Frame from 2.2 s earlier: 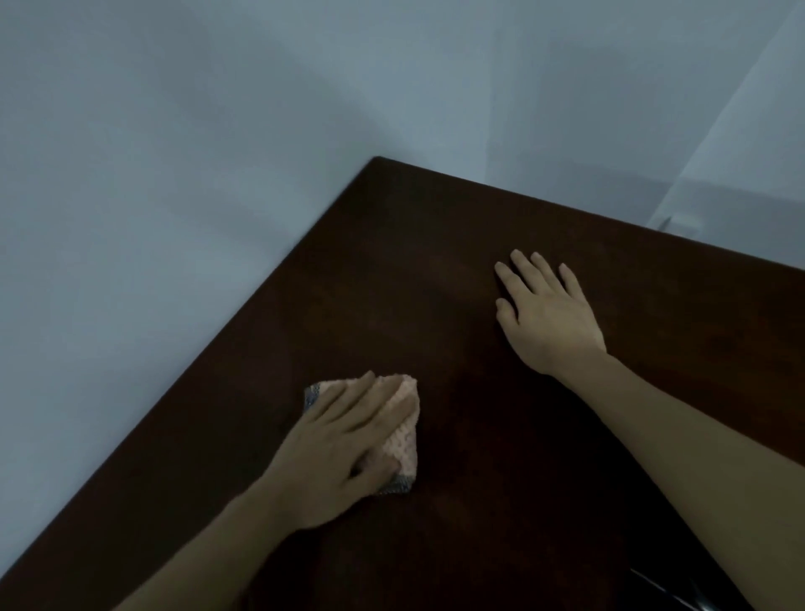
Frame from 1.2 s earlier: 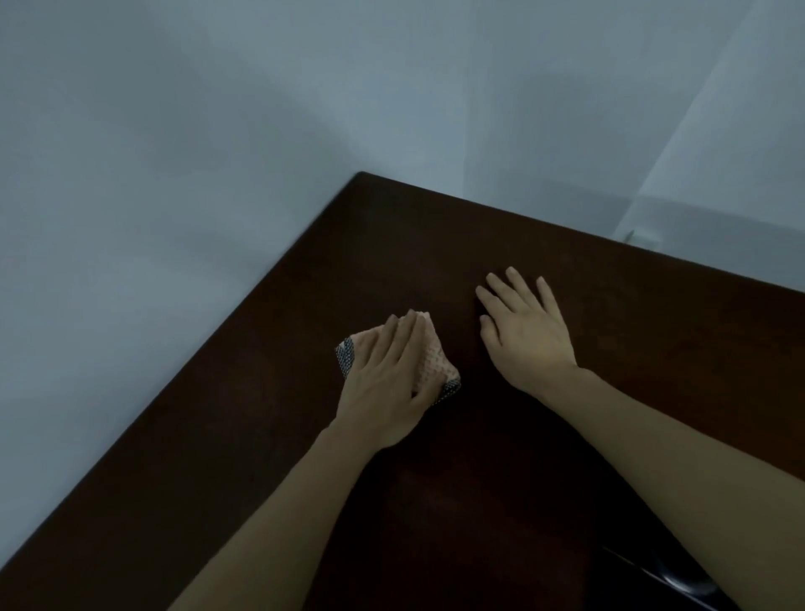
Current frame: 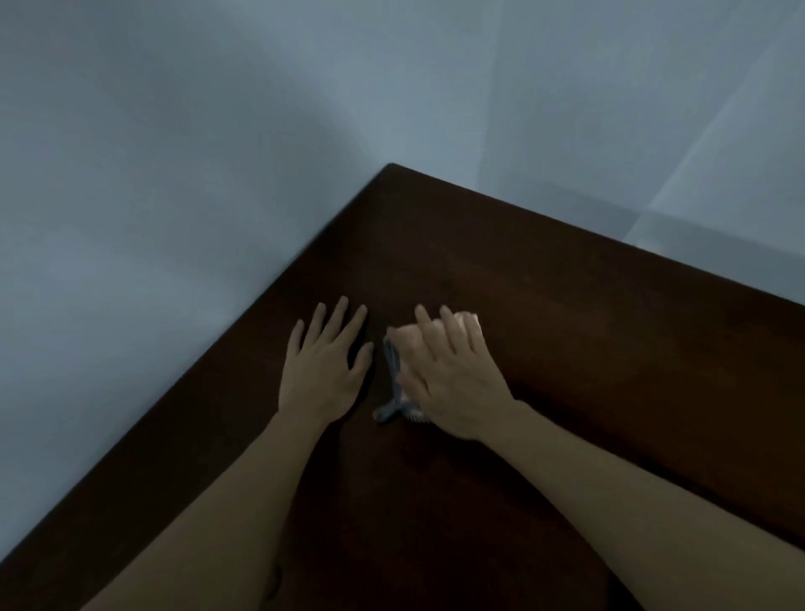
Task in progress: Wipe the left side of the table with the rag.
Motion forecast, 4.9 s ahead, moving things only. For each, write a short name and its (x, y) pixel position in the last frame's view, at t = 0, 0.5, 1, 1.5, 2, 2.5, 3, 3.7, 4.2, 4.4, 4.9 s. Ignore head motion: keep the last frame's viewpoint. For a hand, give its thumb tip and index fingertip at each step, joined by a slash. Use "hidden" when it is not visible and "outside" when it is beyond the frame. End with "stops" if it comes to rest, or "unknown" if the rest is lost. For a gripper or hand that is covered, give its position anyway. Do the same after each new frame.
folded pink rag with blue checkered trim: (431, 365) (458, 303) (457, 315) (461, 312) (463, 309) (472, 318) (473, 349) (551, 355) (579, 430) (623, 360) (655, 377)
left hand: (368, 341)/(360, 302) (370, 342)/(361, 303) (367, 343)/(358, 304) (414, 350)/(405, 308) (416, 353)/(411, 313) (418, 354)/(413, 311) (416, 355)/(413, 310) (421, 354)/(413, 310) (450, 370)/(457, 334) (495, 381)/(500, 342) (515, 397)/(514, 351)
right hand: (404, 368)/(396, 324) (426, 299)/(434, 263) (426, 310)/(433, 273) (435, 309)/(438, 271) (440, 307)/(443, 271) (443, 312)/(449, 275) (449, 349)/(447, 306) (516, 362)/(523, 309) (546, 440)/(547, 373) (579, 346)/(604, 308) (614, 369)/(633, 324)

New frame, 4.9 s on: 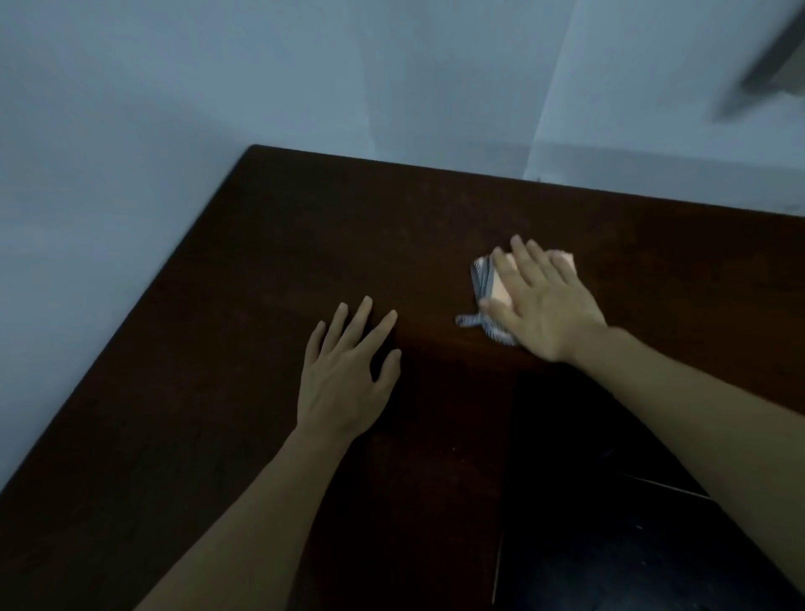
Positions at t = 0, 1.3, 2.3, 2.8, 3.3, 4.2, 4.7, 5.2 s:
folded pink rag with blue checkered trim: (525, 295) (573, 299) (642, 427) (683, 352) (730, 418) (785, 369) outside outside
left hand: (396, 349)/(392, 305) (457, 339)/(453, 302) (486, 345)/(481, 309) (582, 363)/(560, 324) (592, 371)/(561, 323) (644, 408)/(626, 358) (715, 416)/(696, 366) (714, 418)/(694, 366)
right hand: (483, 297)/(501, 250) (536, 299)/(545, 253) (616, 429)/(599, 370) (646, 347)/(642, 293) (701, 439)/(654, 370) (723, 361)/(732, 310) outside outside

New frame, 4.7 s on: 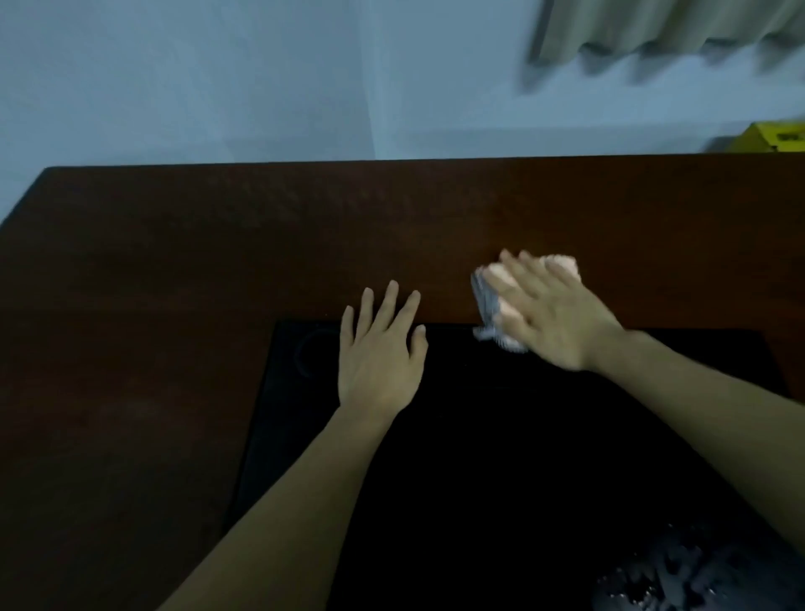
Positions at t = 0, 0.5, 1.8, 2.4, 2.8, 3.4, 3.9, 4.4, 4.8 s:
folded pink rag with blue checkered trim: (527, 300) (550, 365) (583, 394) (608, 371) (646, 276) (678, 290) (700, 337) (607, 395) (702, 314)
left hand: (420, 320)/(416, 286) (422, 322)/(416, 286) (425, 322)/(415, 285) (491, 324)/(470, 284) (491, 322)/(473, 282) (491, 323)/(473, 284) (490, 323)/(471, 285) (489, 325)/(470, 285) (496, 326)/(482, 284)
right hand: (499, 310)/(488, 263) (529, 392)/(501, 342) (548, 418)/(527, 351) (571, 386)/(552, 324) (597, 275)/(603, 233) (632, 286)/(633, 241) (663, 349)/(644, 305) (572, 423)/(549, 356) (647, 306)/(661, 261)

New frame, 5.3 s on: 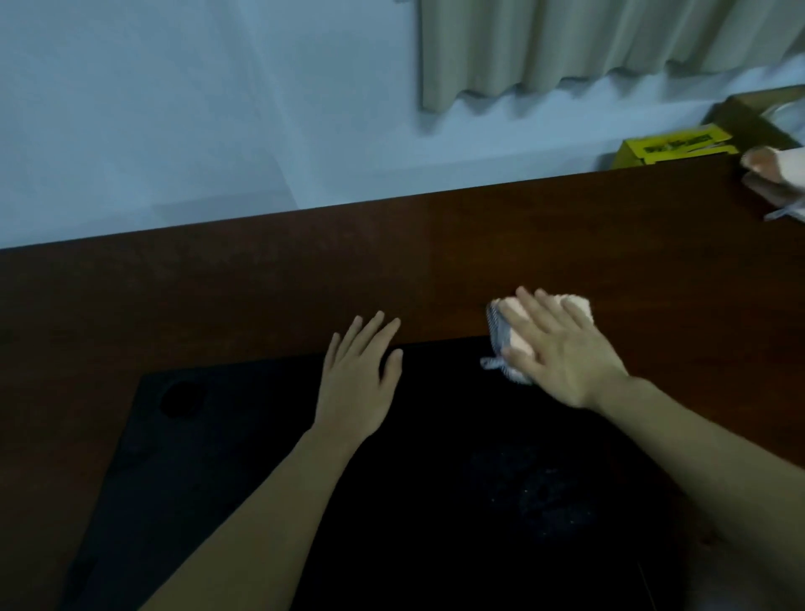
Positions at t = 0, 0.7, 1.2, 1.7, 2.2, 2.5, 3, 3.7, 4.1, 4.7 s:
folded pink rag with blue checkered trim: (541, 338) (571, 309) (569, 355) (567, 375) (567, 347) (608, 373) (609, 373) (703, 366) (715, 273) (733, 262)
left hand: (396, 344)/(399, 313) (448, 346)/(430, 310) (448, 345)/(429, 311) (449, 345)/(431, 311) (448, 346)/(429, 310) (448, 348)/(429, 311) (462, 340)/(433, 308) (598, 318)/(573, 285) stops
right hand: (503, 345)/(503, 295) (532, 314)/(530, 272) (542, 376)/(518, 323) (539, 401)/(514, 346) (528, 349)/(525, 301) (584, 393)/(555, 336) (576, 388)/(559, 337) (671, 388)/(641, 333) (673, 271)/(672, 237) (691, 258)/(689, 226)

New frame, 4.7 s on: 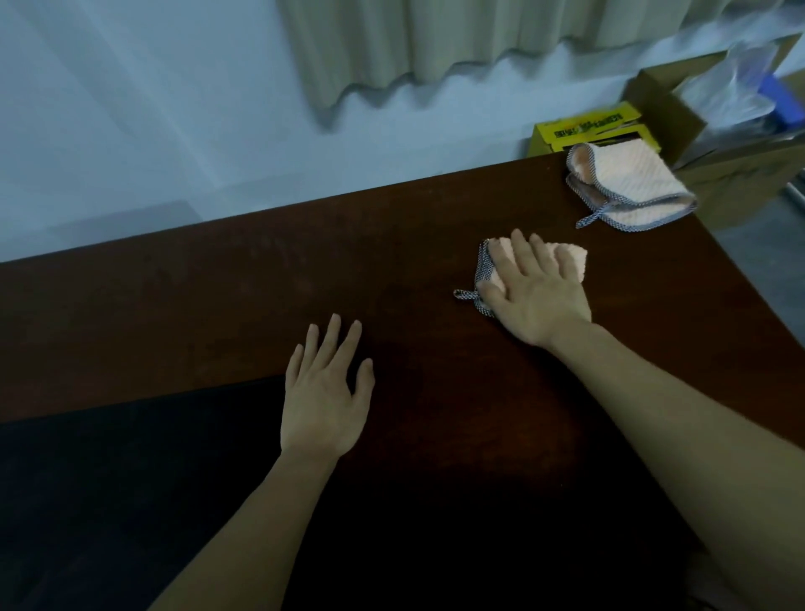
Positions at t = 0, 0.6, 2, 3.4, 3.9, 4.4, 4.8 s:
folded pink rag with blue checkered trim: (530, 278) (568, 304) (622, 276) (693, 262) (727, 337) (679, 431) (680, 348)
left hand: (365, 357)/(354, 318) (373, 364)/(359, 320) (460, 338)/(452, 301) stops
right hand: (481, 278)/(494, 239) (521, 306)/(528, 260) (571, 277)/(579, 236) (640, 254)/(660, 220) (678, 332)/(681, 281) (624, 432)/(625, 369) (619, 340)/(638, 291)

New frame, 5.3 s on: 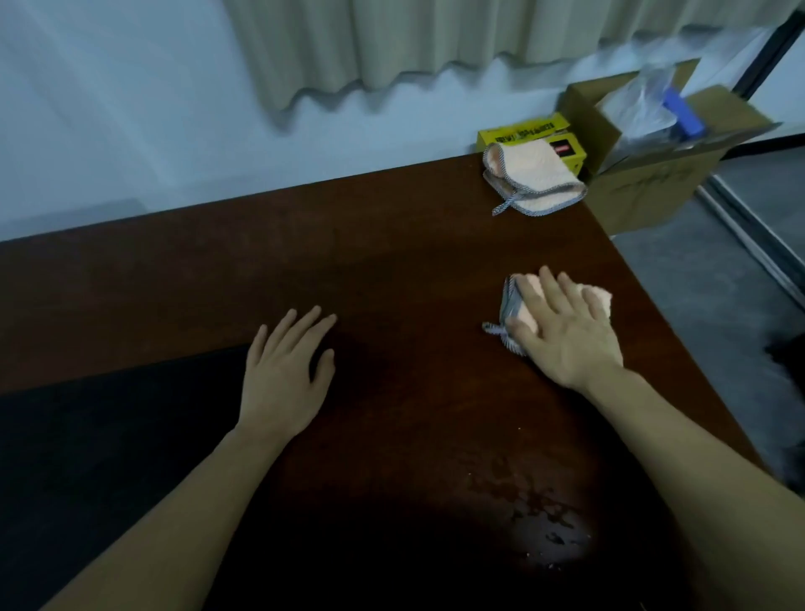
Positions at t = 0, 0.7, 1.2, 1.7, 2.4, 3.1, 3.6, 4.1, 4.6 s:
folded pink rag with blue checkered trim: (556, 317) (508, 326) (422, 388) (321, 461) (290, 440) (248, 484) (164, 451) (201, 358) (170, 395)
left hand: (326, 347)/(330, 314) (286, 366)/(284, 331) (242, 371)/(246, 334) (190, 393)/(198, 355) (191, 391)/(198, 353) (184, 391)/(190, 354) (25, 451)/(33, 410) (19, 454)/(29, 413) (19, 455)/(27, 414)
right hand: (511, 315)/(525, 273) (461, 323)/(479, 283) (379, 401)/(389, 347) (277, 497)/(284, 430) (239, 501)/(239, 432) (201, 540)/(198, 472) (101, 492)/(129, 424) (146, 378)/(166, 330) (123, 422)/(135, 370)

